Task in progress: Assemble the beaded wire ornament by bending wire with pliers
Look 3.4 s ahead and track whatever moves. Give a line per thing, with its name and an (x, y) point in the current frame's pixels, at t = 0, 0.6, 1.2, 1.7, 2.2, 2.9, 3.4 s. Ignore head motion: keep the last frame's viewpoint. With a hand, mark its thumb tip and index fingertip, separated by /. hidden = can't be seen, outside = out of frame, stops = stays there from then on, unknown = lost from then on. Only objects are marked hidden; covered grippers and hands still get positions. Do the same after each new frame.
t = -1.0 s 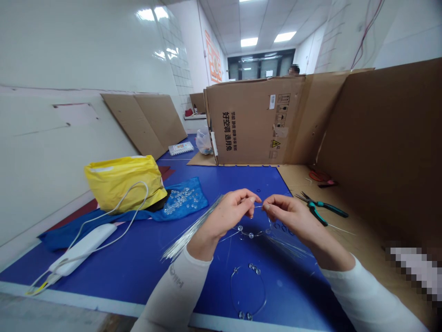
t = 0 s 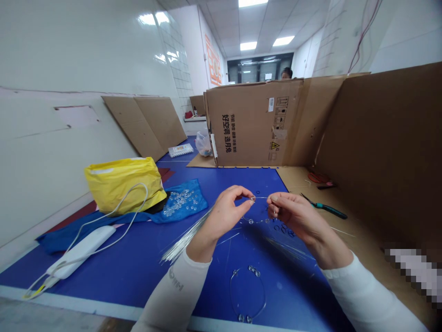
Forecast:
left hand: (253, 200)/(254, 200) (257, 200)/(258, 202) (258, 204)/(262, 197) (261, 205)/(263, 204) (262, 206)/(261, 207) (259, 203)/(259, 205) (250, 193)/(250, 196)

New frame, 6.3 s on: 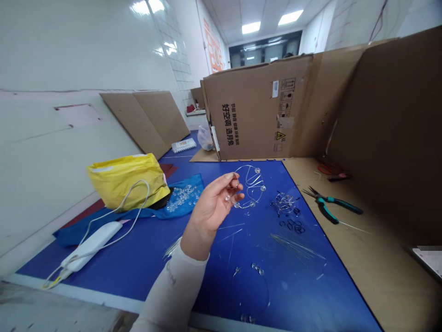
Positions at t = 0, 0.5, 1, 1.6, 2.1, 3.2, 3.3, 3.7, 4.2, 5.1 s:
beaded wire ornament: (247, 184) (246, 183) (241, 181) (246, 184) (247, 185) (248, 185) (249, 185) (250, 184) (252, 187) (248, 192)
short thin binding wire: hidden hidden hidden hidden hidden (316, 257) (314, 259) (315, 233) (305, 211) (267, 186)
left hand: (233, 175)/(236, 176) (232, 174)/(235, 176) (228, 172)/(232, 174) (230, 173)/(234, 175) (232, 173)/(234, 175) (233, 173)/(235, 175) (234, 174)/(236, 176) (234, 174)/(236, 176) (238, 177)/(240, 176) (245, 185)/(246, 183)

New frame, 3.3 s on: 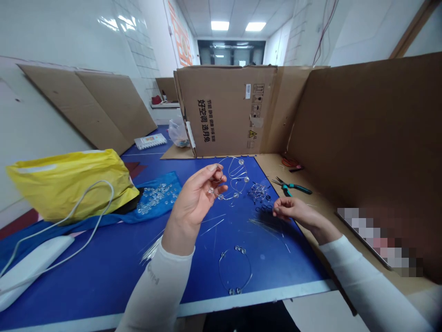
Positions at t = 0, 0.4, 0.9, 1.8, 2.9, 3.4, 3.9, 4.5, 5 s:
beaded wire ornament: (233, 175) (233, 174) (235, 176) (232, 182) (241, 188) (239, 190) (238, 198) stops
short thin binding wire: (282, 232) (283, 212) (276, 194) (249, 174) (248, 177) (251, 179) (252, 180) (247, 180) (248, 178)
left hand: (219, 166)/(220, 168) (219, 166)/(220, 168) (223, 169)/(224, 168) (230, 174)/(229, 174) (234, 177)/(237, 174) (234, 176)/(236, 177) (235, 178)/(234, 178) (237, 183)/(235, 183) (239, 185)/(238, 185)
right hand: (271, 209)/(276, 212) (278, 200)/(275, 199) (276, 189)/(276, 192) (250, 176)/(248, 177) (250, 185)/(248, 183) (249, 186)/(249, 185) (254, 180)/(253, 183) stops

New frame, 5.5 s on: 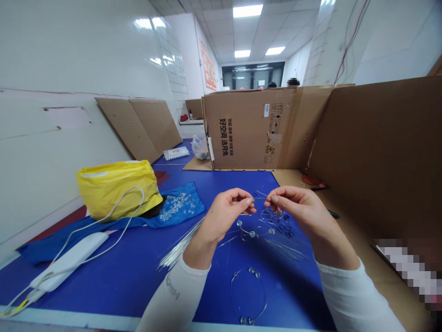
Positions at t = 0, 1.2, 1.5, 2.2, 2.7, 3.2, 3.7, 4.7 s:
beaded wire ornament: (258, 219) (264, 229) (264, 230) (267, 234) (268, 232) (266, 229) (263, 230) (262, 228)
short thin binding wire: (266, 196) (267, 204) (267, 205) (268, 208) (265, 207) (264, 207) (263, 205) (261, 204)
left hand: (254, 200)/(253, 202) (263, 208)/(258, 209) (263, 208)/(261, 209) (265, 211)/(266, 213) (265, 210)/(265, 213) (264, 208)/(262, 211) stops

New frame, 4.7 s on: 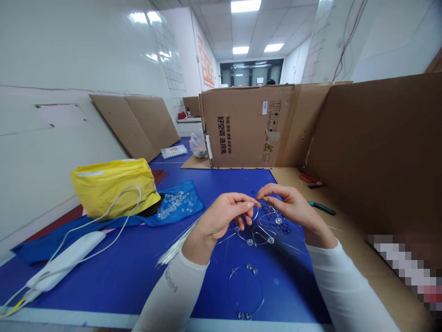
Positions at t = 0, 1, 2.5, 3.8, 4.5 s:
beaded wire ornament: (260, 225) (259, 224) (255, 209) (243, 228) (256, 232)
short thin binding wire: (258, 201) (258, 199) (256, 192) (254, 196) (258, 193)
left hand: (258, 205)/(260, 207) (259, 205)/(259, 208) (249, 194)/(252, 199) (245, 200)/(248, 200) (254, 199)/(255, 205)
right hand: (263, 197)/(258, 201) (263, 197)/(258, 200) (266, 190)/(260, 191) (262, 194)/(258, 197) (264, 190)/(260, 192)

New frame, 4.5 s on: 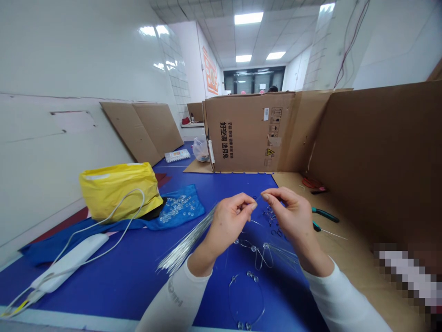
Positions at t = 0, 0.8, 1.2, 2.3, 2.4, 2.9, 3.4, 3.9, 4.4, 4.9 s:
right hand: (265, 195)/(261, 197) (265, 197)/(261, 195) (262, 200)/(259, 201) (263, 199)/(262, 206) (263, 198)/(262, 206) (264, 198)/(261, 202) (264, 199)/(259, 202) (265, 198)/(260, 201) (260, 202)/(255, 204) (262, 204)/(257, 209)

